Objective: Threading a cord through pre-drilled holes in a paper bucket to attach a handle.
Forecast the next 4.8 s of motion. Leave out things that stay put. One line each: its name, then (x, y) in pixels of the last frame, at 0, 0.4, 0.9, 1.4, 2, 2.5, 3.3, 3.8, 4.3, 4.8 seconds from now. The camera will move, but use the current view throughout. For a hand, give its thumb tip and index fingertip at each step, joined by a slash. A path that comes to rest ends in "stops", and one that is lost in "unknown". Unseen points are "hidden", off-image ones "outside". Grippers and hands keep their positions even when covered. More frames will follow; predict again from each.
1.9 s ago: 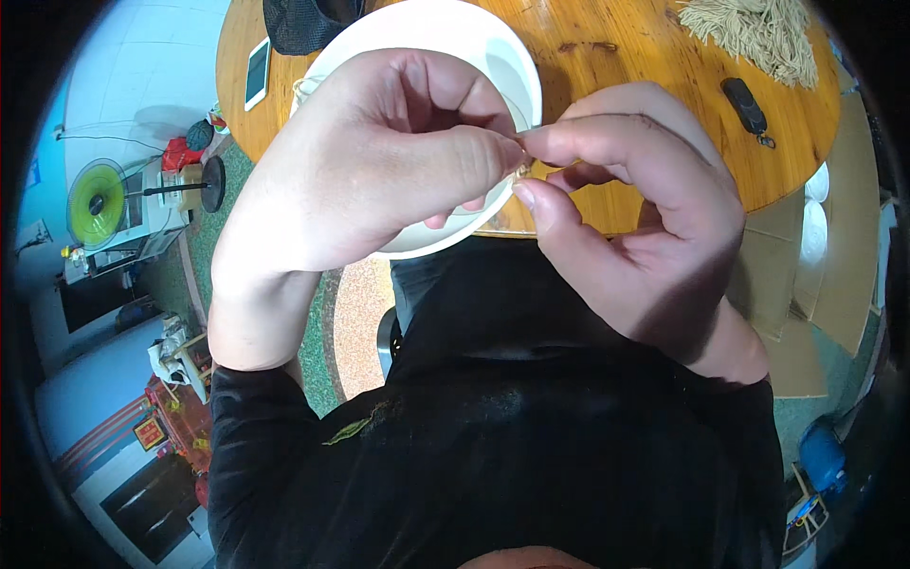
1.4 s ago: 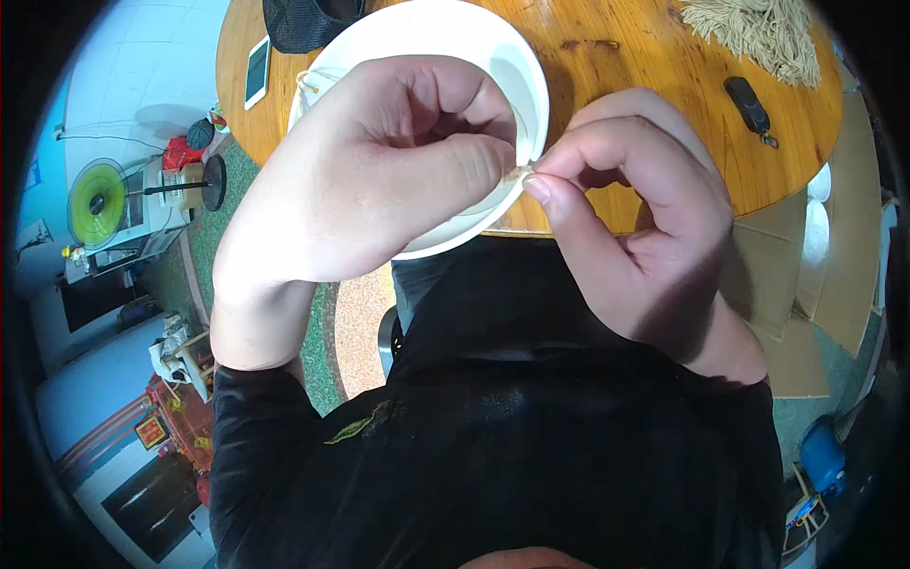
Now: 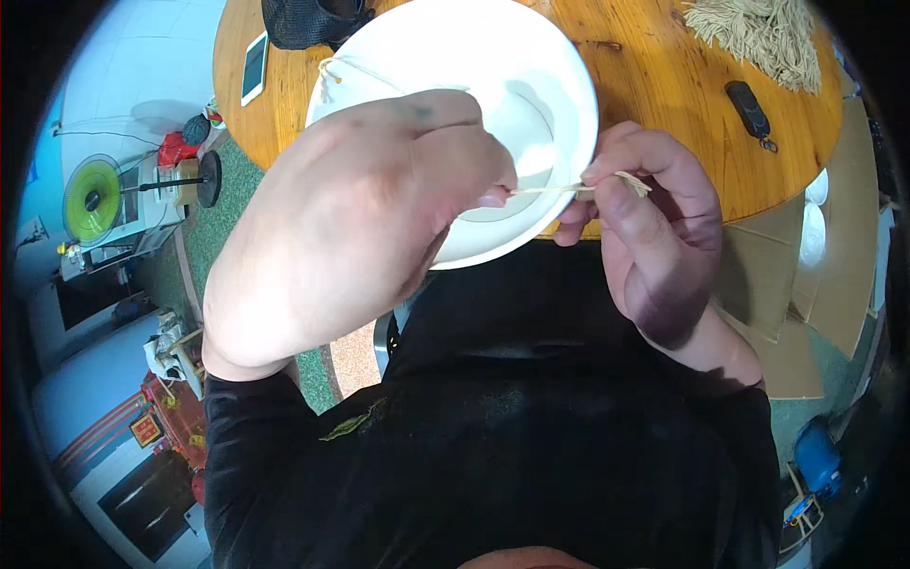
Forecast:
orange paper bucket with white interior: (455, 131) (430, 126) (428, 158) (426, 170) (445, 199) (394, 166) (396, 153) (402, 148) (434, 165) (431, 158)
beige twine cord: (540, 189) (521, 176) (511, 177) (525, 198) (555, 128) (502, 103) (572, 85) (592, 108) (613, 156) (594, 138)
left hand: (480, 190)/(489, 179) (448, 175)/(450, 172) (446, 163)/(470, 150) (500, 219)/(494, 236) (559, 161)/(561, 132) (491, 115)/(503, 32) (537, 105)/(534, 63) (529, 181)/(538, 102) (563, 202)/(554, 150) (559, 186)/(559, 144)
right hand: (602, 187)/(580, 171) (578, 196)/(580, 173) (556, 188)/(543, 161) (562, 179)/(556, 161) (573, 161)/(567, 140) (568, 126)/(552, 129) (545, 141)/(525, 138) (595, 133)/(567, 140) (605, 190)/(593, 179) (607, 181)/(600, 167)

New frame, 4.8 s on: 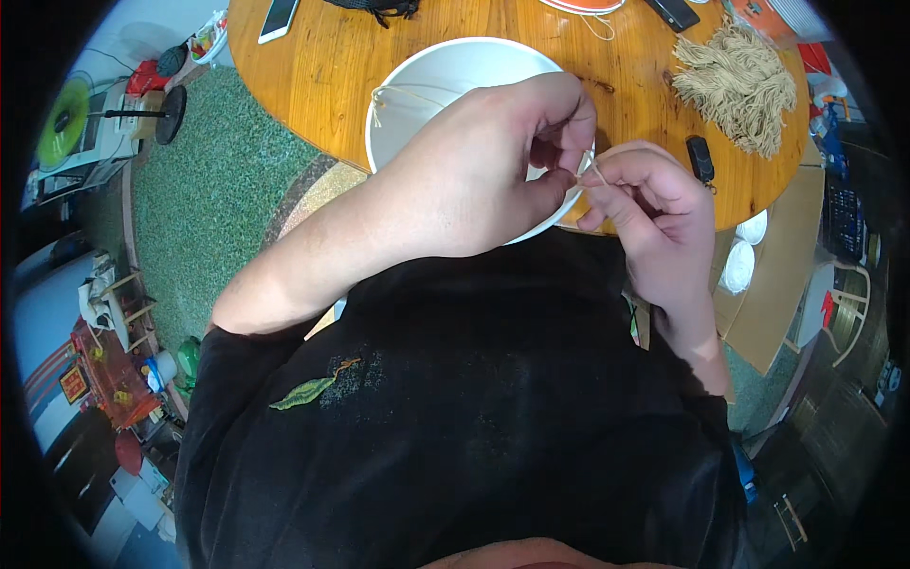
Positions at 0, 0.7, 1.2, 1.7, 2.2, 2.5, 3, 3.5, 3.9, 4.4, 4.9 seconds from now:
orange paper bucket with white interior: (478, 142) (481, 141) (479, 139) (482, 137) (487, 134) (477, 129) (471, 118) (460, 96) (466, 86) (553, 116) outside
beige twine cord: (590, 161) (592, 167) (588, 164) (591, 150) (594, 157) (594, 143) (583, 162) (538, 195) (515, 97) (478, 153) hidden
left hand: (558, 184)/(570, 159) (563, 185)/(575, 164) (566, 176)/(575, 153) (577, 158)/(589, 132) (575, 162)/(588, 128) (559, 150)/(575, 120) (544, 162)/(577, 147) (533, 183)/(549, 173) (527, 184)/(531, 207) (459, 135)/(471, 115) (475, 108)/(470, 90)
right hand: (590, 188)/(589, 179) (600, 193)/(599, 185) (595, 174)/(599, 167) (594, 167)/(610, 165) (584, 173)/(606, 163) (623, 166)/(655, 151) (612, 165)/(670, 146) (619, 175)/(626, 107) (627, 137)/(576, 99) (693, 192)/(586, 78) unknown

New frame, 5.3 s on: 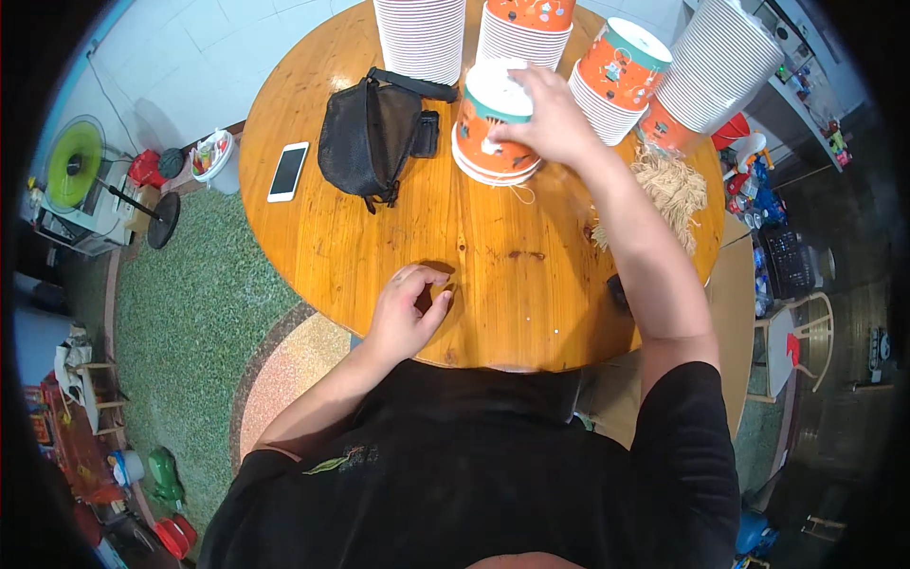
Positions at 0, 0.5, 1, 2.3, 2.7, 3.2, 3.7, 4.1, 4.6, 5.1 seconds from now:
orange paper bucket with white interior: (624, 64) (624, 68) (632, 38) (416, 251) (431, 245) (441, 250) stops
left hand: (446, 296)/(441, 281) (450, 296)/(443, 281) (448, 296)/(442, 281) (435, 326)/(440, 296) (434, 321)/(438, 286) (448, 329)/(449, 290) (453, 333)/(449, 297) (458, 337)/(456, 302) (457, 336)/(453, 304) (485, 343)/(489, 287)
right hand: (497, 133)/(515, 73) (614, 39)/(673, 39) (622, 0)/outside (632, 233)/(634, 226) (656, 225)/(654, 218) (654, 226)/(655, 221) (642, 229)/(647, 225) (635, 219)/(640, 217) (639, 229)/(643, 229) (577, 302)/(579, 300)

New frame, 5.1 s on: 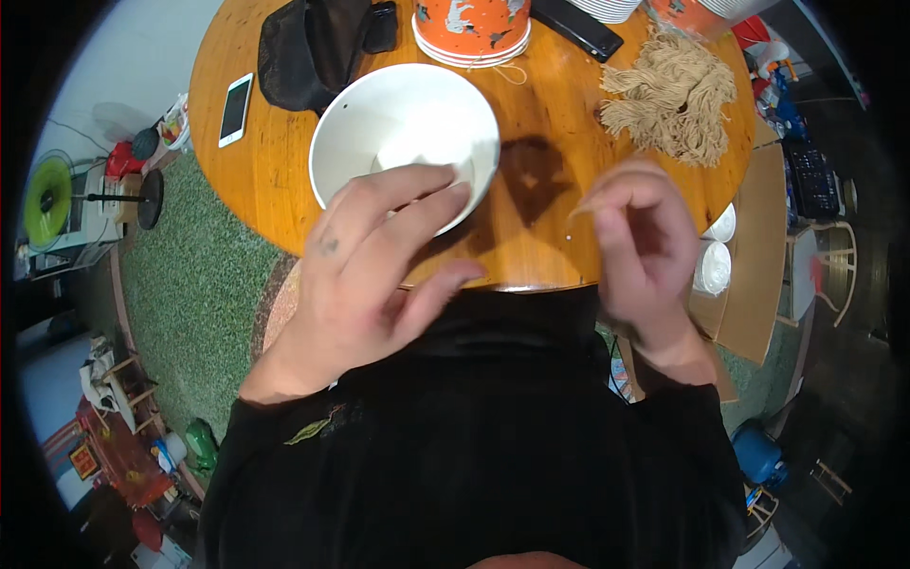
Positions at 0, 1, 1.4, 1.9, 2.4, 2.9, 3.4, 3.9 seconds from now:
orange paper bucket with white interior: (404, 148) (410, 150) (502, 151) (502, 151) (502, 151) (465, 165) (429, 151) (447, 157)
beige twine cord: (583, 208) (509, 255) (502, 256) (539, 262) (551, 258) (559, 239) (545, 250) (544, 260)
left hand: (468, 268)/(459, 190) (474, 286)/(472, 249) (454, 263)/(468, 248) (512, 273)/(525, 257) (526, 281)/(538, 245) (477, 263)/(517, 199) (477, 236)/(485, 193) (500, 275)/(521, 225)
right hand: (596, 204)/(598, 201) (531, 255)/(530, 242) (524, 255)/(528, 242) (504, 296)/(533, 240) (557, 258)/(562, 250) (555, 249)/(561, 241) (515, 250)/(515, 245) (522, 265)/(524, 256)

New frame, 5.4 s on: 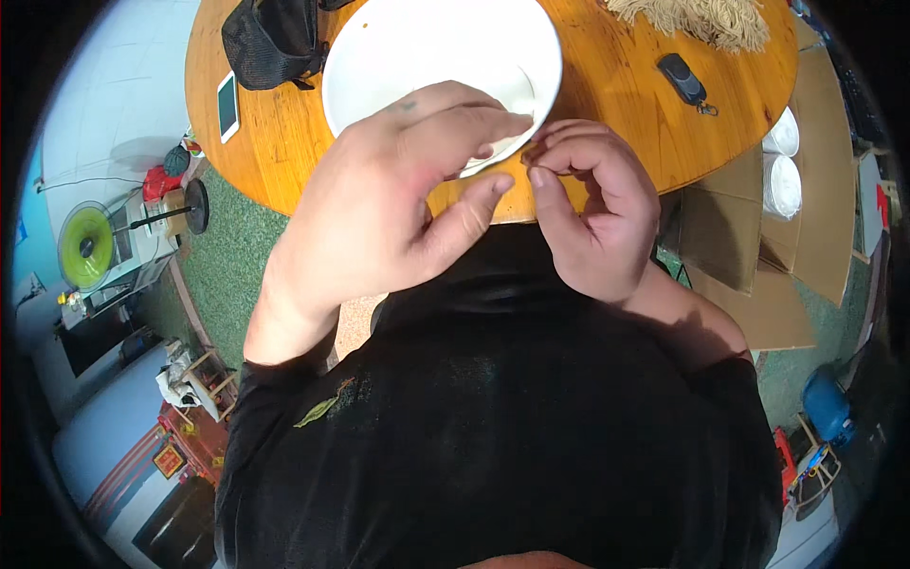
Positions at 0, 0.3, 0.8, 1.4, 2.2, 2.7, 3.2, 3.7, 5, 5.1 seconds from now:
orange paper bucket with white interior: (442, 78) (445, 67) (444, 66) (438, 73) (433, 78) (435, 79) (454, 85) (461, 74) (478, 88) (481, 85)
beige twine cord: (526, 161) (534, 146) (530, 140) (531, 137) (523, 144) (522, 145) (549, 163) (556, 161) (574, 193) (577, 191)
left hand: (493, 174)/(516, 125) (482, 136)/(515, 111) (484, 129)/(515, 108) (494, 133)/(518, 112) (487, 133)/(500, 124) (486, 138)/(508, 123) (524, 207)/(554, 134) (545, 166)/(539, 143) (542, 129)/(549, 113) (538, 130)/(551, 115)
right hand: (530, 170)/(544, 164) (534, 158)/(549, 148) (532, 151)/(547, 142) (526, 151)/(542, 142) (529, 156)/(539, 144) (525, 157)/(535, 144) (547, 173)/(561, 156) (555, 174)/(555, 157) (549, 185)/(574, 181) (548, 186)/(572, 179)

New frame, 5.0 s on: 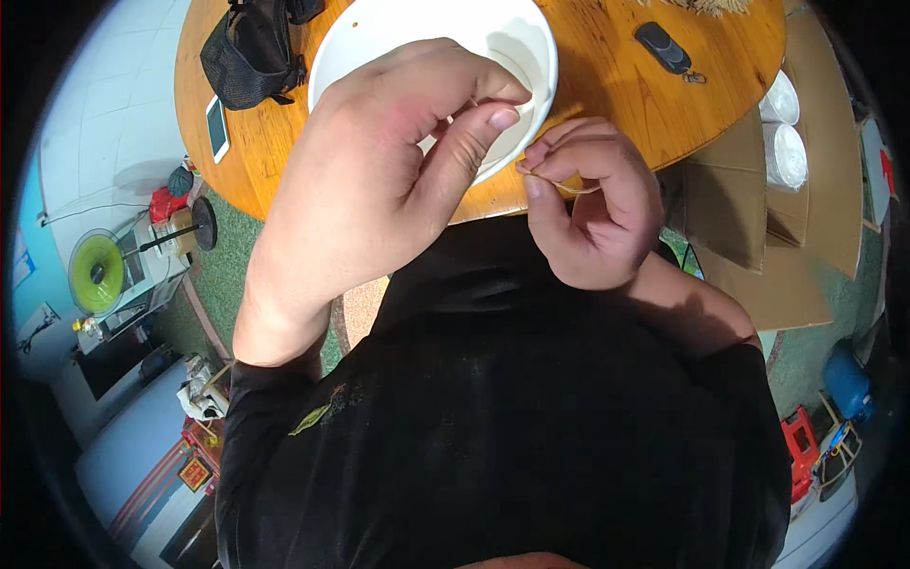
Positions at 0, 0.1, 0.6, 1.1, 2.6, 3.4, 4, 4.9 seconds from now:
orange paper bucket with white interior: (434, 83) (439, 79) (436, 82) (439, 80) (403, 95) (403, 79) (413, 75) (428, 95)
beige twine cord: (547, 179) (551, 177) (546, 172) (543, 171) (532, 160) (557, 190) (535, 180) (537, 156)
left hand: (501, 116)/(508, 97) (497, 117)/(512, 99) (487, 139)/(516, 114) (479, 148)/(508, 134) (488, 177)/(511, 126) (512, 209)/(518, 174) (529, 191)/(502, 166) (487, 173)/(526, 115)
right hand: (524, 174)/(548, 166) (523, 174)/(546, 165) (517, 168)/(540, 160) (512, 165)/(531, 160) (528, 170)/(544, 154) (538, 215)/(548, 194) (510, 214)/(532, 189) (529, 168)/(553, 154)

